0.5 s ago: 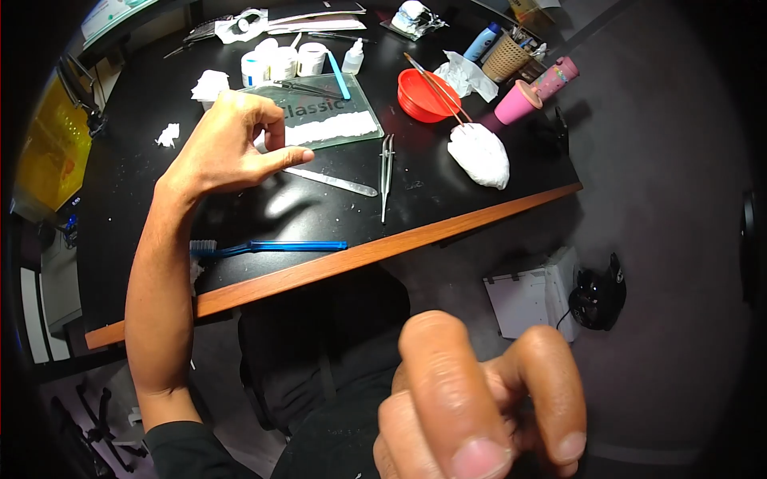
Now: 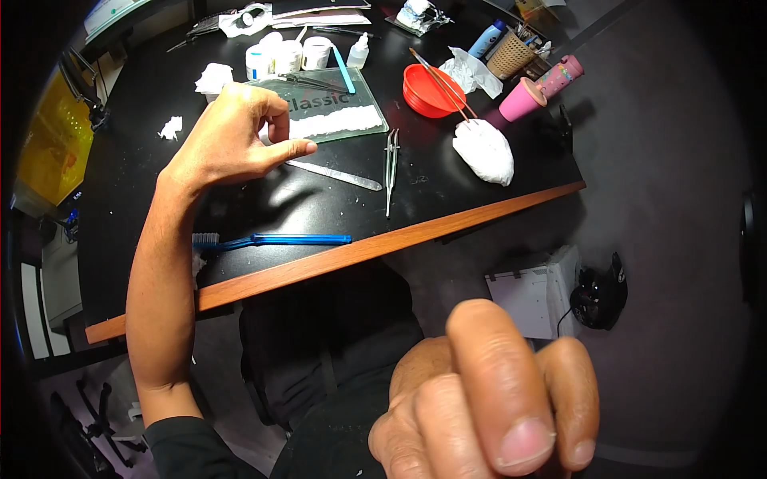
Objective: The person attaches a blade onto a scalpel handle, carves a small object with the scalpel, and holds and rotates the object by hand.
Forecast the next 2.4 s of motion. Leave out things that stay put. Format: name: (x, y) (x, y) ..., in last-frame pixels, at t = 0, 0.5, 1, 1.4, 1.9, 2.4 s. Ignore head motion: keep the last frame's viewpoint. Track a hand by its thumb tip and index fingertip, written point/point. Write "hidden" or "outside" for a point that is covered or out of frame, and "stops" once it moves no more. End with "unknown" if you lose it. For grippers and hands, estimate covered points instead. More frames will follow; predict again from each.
right hand: outside/(585, 465) outside outside/(578, 469) (556, 464)/(589, 425) (558, 455)/(583, 404) (361, 225)/(376, 217)

